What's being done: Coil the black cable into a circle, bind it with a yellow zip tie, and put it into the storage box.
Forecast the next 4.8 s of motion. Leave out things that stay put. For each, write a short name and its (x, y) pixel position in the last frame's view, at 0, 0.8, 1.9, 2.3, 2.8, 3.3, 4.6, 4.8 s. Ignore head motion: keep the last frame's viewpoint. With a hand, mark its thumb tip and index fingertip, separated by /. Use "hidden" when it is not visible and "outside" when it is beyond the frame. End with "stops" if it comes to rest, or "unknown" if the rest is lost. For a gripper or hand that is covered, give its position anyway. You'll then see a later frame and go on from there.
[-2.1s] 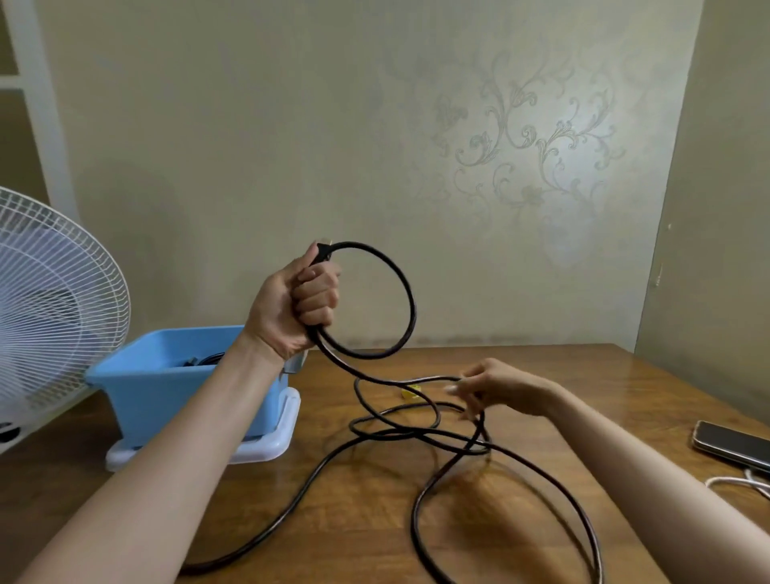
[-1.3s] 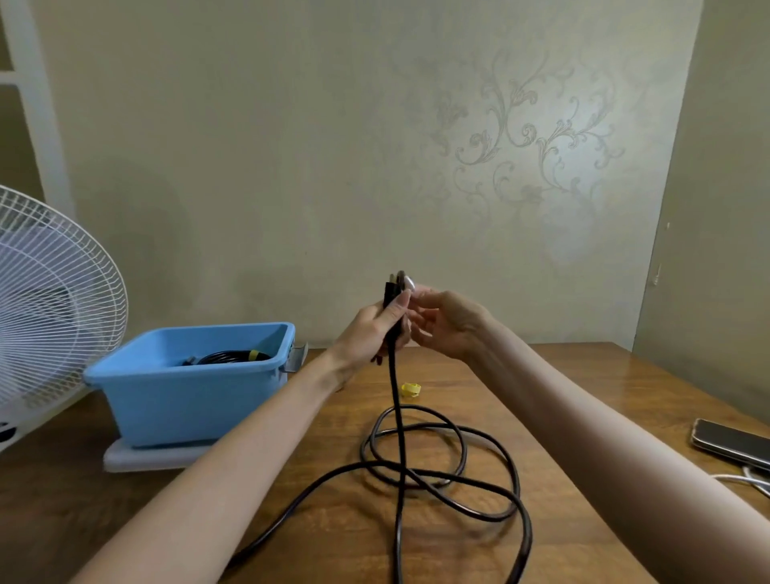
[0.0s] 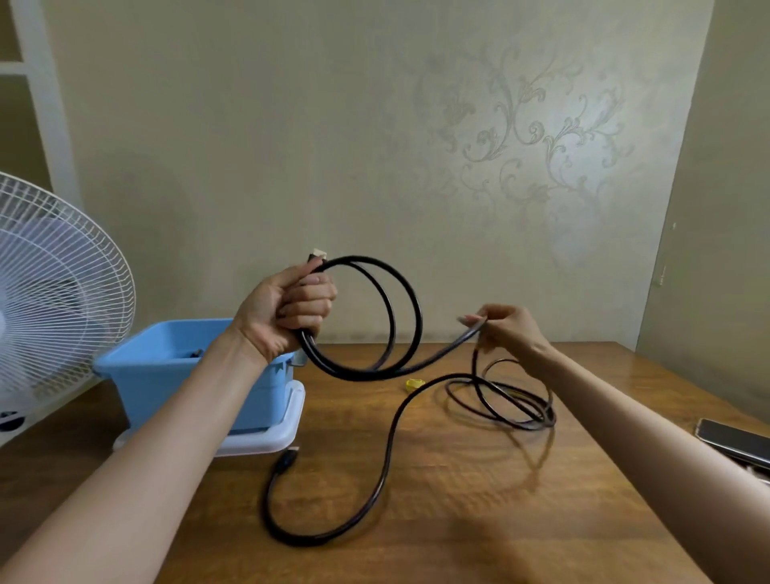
black cable: (391, 371) (428, 399) (390, 383) (376, 388) (397, 382) (398, 393) (408, 417) (401, 409)
left hand: (334, 269)/(325, 287) (423, 343)/(442, 340) (322, 278)/(310, 282) (319, 290)/(307, 290) (381, 279)/(343, 298) (369, 304)/(354, 316) (404, 347)/(397, 340) (393, 315)/(388, 319)
right hand: (459, 323)/(469, 332) (462, 297)/(431, 268) (436, 432)/(443, 438) (441, 418)/(427, 362) (401, 316)/(395, 325) (399, 299)/(396, 286) (374, 311)/(365, 302) (396, 328)/(381, 270)

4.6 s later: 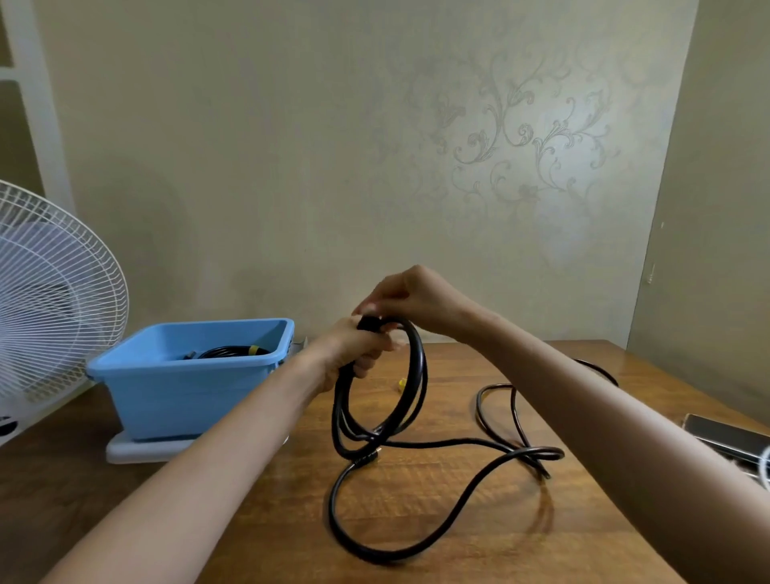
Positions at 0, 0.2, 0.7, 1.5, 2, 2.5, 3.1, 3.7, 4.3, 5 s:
black cable: (397, 415) (390, 407) (391, 384) (378, 384) (390, 403) (405, 420) (397, 420) (383, 392) (383, 378) (405, 398)
left hand: (393, 346)/(386, 340) (383, 315)/(377, 319) (334, 275)/(338, 305) (316, 264)/(322, 292) (360, 296)/(335, 322) (353, 308)/(378, 335) (367, 312)/(378, 341) (322, 304)/(349, 338) (334, 303)/(324, 333) (394, 356)/(370, 384)
right hand: (363, 312)/(355, 303) (384, 328)/(370, 271) (408, 303)/(406, 324) (392, 443)/(378, 429) (397, 345)/(393, 327) (412, 321)/(397, 317) (387, 336)/(384, 319) (409, 295)/(411, 331) (416, 297)/(395, 321) (472, 336)/(460, 340)

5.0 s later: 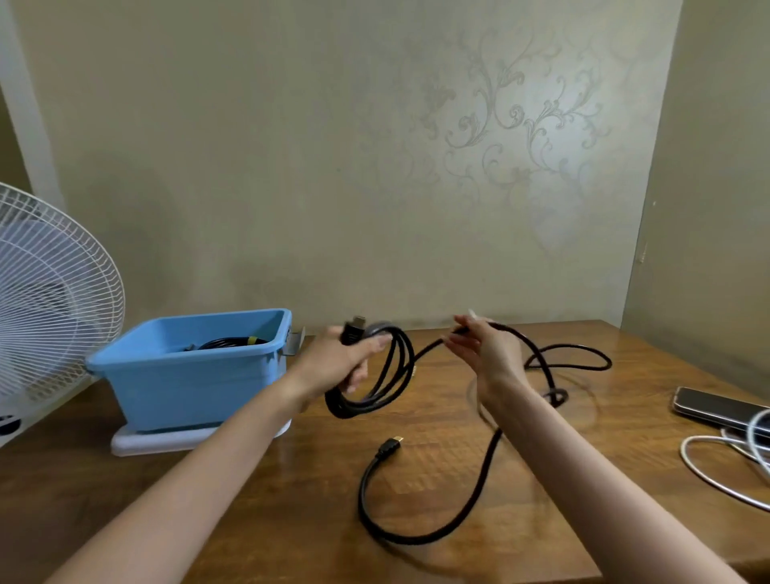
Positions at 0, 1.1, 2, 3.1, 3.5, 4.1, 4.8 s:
black cable: (403, 379) (368, 349) (394, 383) (426, 375) (434, 365) (390, 334) (394, 337)
left hand: (390, 339)/(368, 367) (313, 274)/(306, 294) (349, 309)/(325, 332) (426, 318)/(421, 354) (411, 324)/(423, 331) (327, 277)/(327, 291) (358, 302)/(341, 315)
right hand: (467, 317)/(456, 321) (411, 434)/(408, 428) (435, 313)/(417, 315) (412, 347)/(409, 308) (378, 339)/(401, 289) (461, 328)/(433, 341) (445, 334)/(434, 341)

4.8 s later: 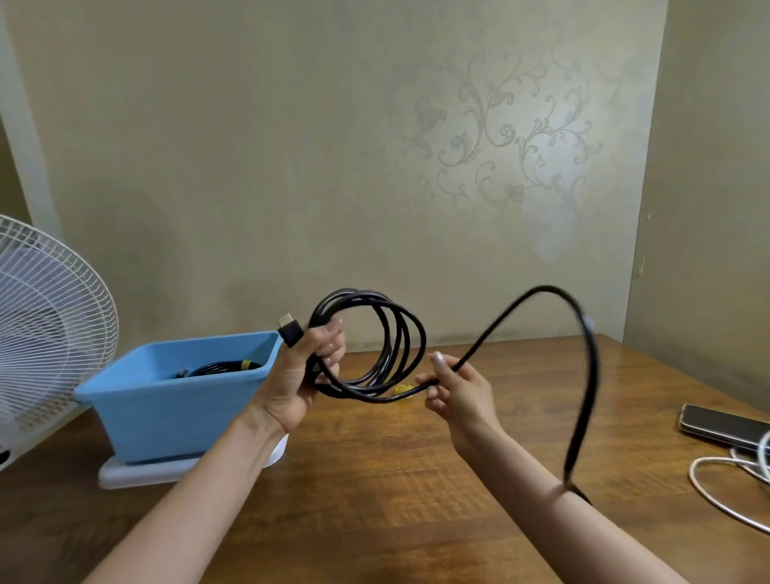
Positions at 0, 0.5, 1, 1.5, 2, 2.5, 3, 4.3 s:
black cable: (385, 361) (399, 404) (387, 434) (384, 402) (402, 373) (402, 398) (404, 352) (350, 399)
left hand: (346, 327)/(329, 341) (366, 341)/(348, 361) (379, 389)/(347, 389) (372, 352)/(339, 361) (371, 331)/(375, 352) (347, 327)/(376, 346) (387, 365)/(383, 363) (355, 361)/(351, 364)
right hand: (438, 356)/(428, 363) (439, 338)/(427, 351) (384, 389)/(369, 378) (392, 364)/(414, 383) (418, 351)/(436, 351) (415, 371)/(419, 369) (426, 343)/(441, 348) (376, 411)/(365, 385)

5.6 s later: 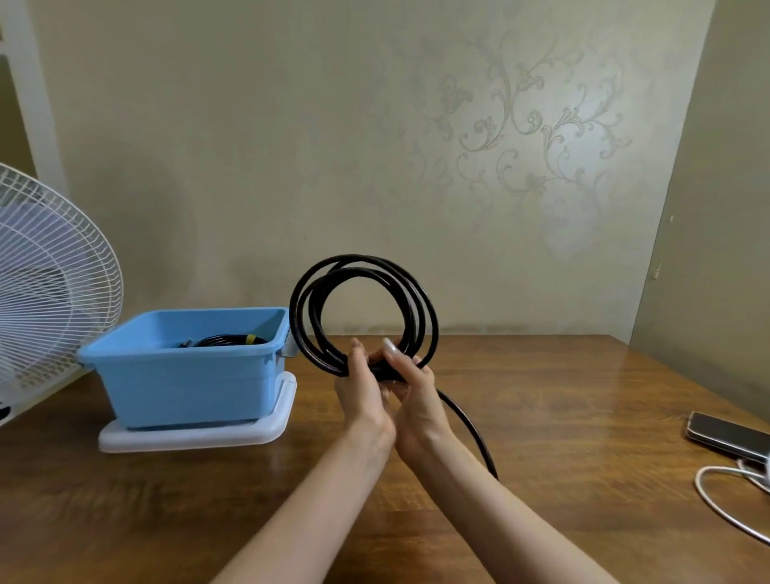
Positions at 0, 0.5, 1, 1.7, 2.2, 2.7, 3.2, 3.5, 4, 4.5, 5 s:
black cable: (365, 319) (396, 360) (395, 318) (375, 315) (376, 410) (385, 396) (389, 403) (397, 430) (444, 407) (434, 372) (413, 371)
left hand: (363, 344)/(384, 354) (364, 331)/(367, 359) (381, 279)/(374, 319) (345, 326)/(341, 335) (376, 366)/(377, 368) (387, 353)/(379, 358) (411, 377)/(400, 338) (504, 393)/(506, 381) (388, 386)/(419, 396) (441, 366)/(394, 329) (408, 345)/(403, 345)
right hand: (388, 349)/(382, 347) (441, 339)/(427, 348) (410, 283)/(428, 316) (396, 325)/(400, 333) (398, 409)/(386, 398) (406, 408)/(393, 384) (416, 386)/(417, 401) (409, 401)/(402, 397) (462, 389)/(464, 385) (455, 360)/(459, 358) (429, 361)/(447, 362)

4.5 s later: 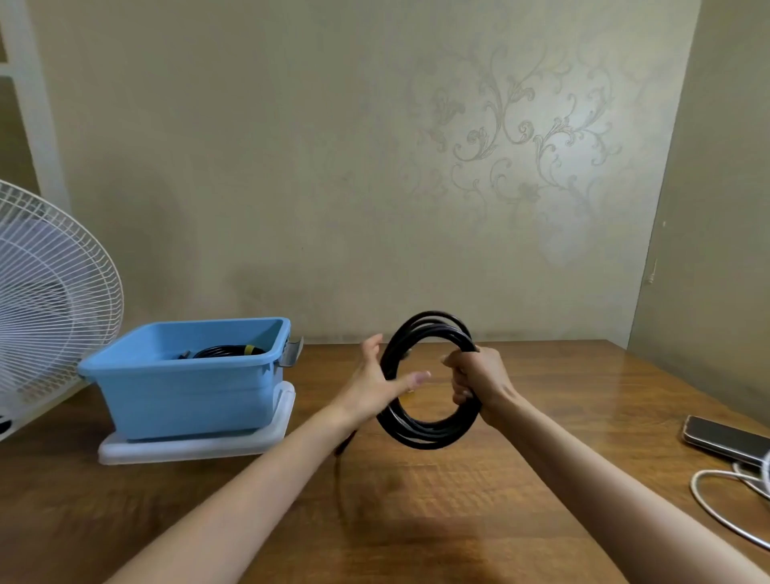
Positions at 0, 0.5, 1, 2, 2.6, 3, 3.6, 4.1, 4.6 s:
black cable: (428, 380) (408, 379) (362, 337) (402, 400) (368, 390) (365, 393) (369, 410) (376, 410) (376, 399)
yellow cable tie: (406, 386) (406, 386) (406, 386) (406, 386) (405, 387) (425, 364) (394, 405) (404, 419) (375, 392)
left hand: (435, 374)/(389, 338) (402, 354)/(397, 354) (338, 325)/(335, 351) (392, 385)/(395, 394) (360, 362)/(360, 369) (349, 362)/(347, 373) (392, 409)/(394, 397) (385, 367)/(385, 399) (366, 355)/(377, 382)
right hand: (450, 367)/(453, 365) (424, 369)/(441, 370) (389, 394)/(353, 438) (412, 410)/(420, 409) (403, 395)/(402, 376) (417, 362)/(418, 373) (382, 392)/(373, 382) (379, 384)/(394, 370) (381, 406)/(383, 399)

